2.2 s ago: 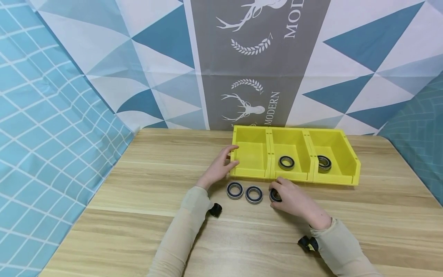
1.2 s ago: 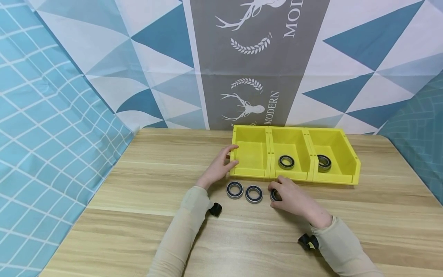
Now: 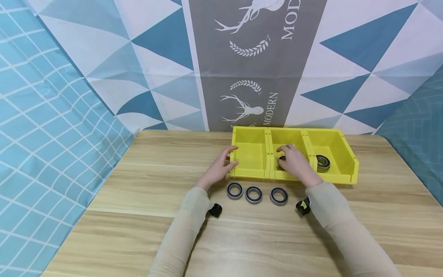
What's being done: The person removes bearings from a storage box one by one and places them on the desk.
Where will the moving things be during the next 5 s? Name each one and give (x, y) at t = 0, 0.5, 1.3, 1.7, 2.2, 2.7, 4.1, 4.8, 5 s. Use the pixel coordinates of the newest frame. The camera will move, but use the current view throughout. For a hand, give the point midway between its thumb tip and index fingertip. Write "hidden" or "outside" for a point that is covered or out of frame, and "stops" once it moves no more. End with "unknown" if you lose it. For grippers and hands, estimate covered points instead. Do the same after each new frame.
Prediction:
black and silver ring bearing: (284, 162) (284, 161) (284, 161) (284, 160) (284, 160) (284, 159) (289, 164) (296, 176) (298, 181)
right hand: (276, 156) (274, 162) (276, 165) (277, 164) (277, 163) (278, 159) (279, 166) (286, 177) (289, 182)

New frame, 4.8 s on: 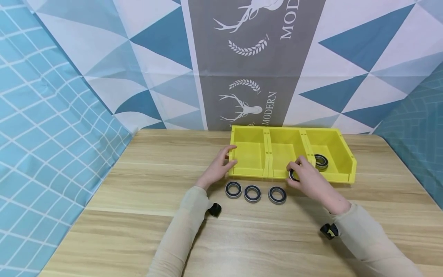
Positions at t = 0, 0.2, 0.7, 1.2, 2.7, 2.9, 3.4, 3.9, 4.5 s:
black and silver ring bearing: (295, 175) (297, 180) (296, 192) (296, 194) (296, 196) stops
right hand: (285, 176) (287, 181) (287, 195) (286, 198) (287, 201) (287, 201) (286, 201) (294, 191) (323, 168)

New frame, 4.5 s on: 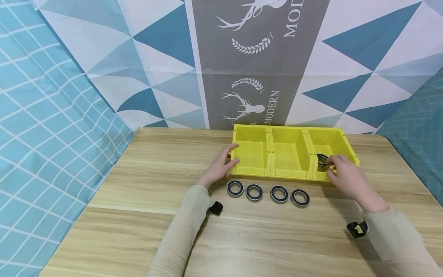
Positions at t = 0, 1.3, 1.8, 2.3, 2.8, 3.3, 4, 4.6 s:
black and silver ring bearing: (323, 160) (322, 159) (323, 159) (324, 160) (327, 159) (330, 161) (328, 180) (323, 193)
right hand: (326, 168) (316, 159) (317, 160) (317, 161) (319, 161) (324, 162) (322, 181) (316, 197)

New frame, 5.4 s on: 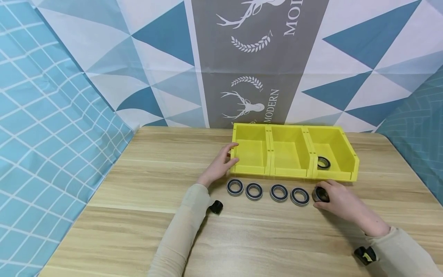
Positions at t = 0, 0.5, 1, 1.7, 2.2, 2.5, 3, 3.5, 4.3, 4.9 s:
black and silver ring bearing: (323, 162) (323, 162) (323, 162) (323, 162) (322, 160) (322, 160) (322, 157) (324, 158) (338, 168) (344, 182)
right hand: (314, 198) (313, 199) (313, 194) (323, 159) (317, 160) (317, 161) (317, 161) (318, 159) (332, 169) (337, 184)

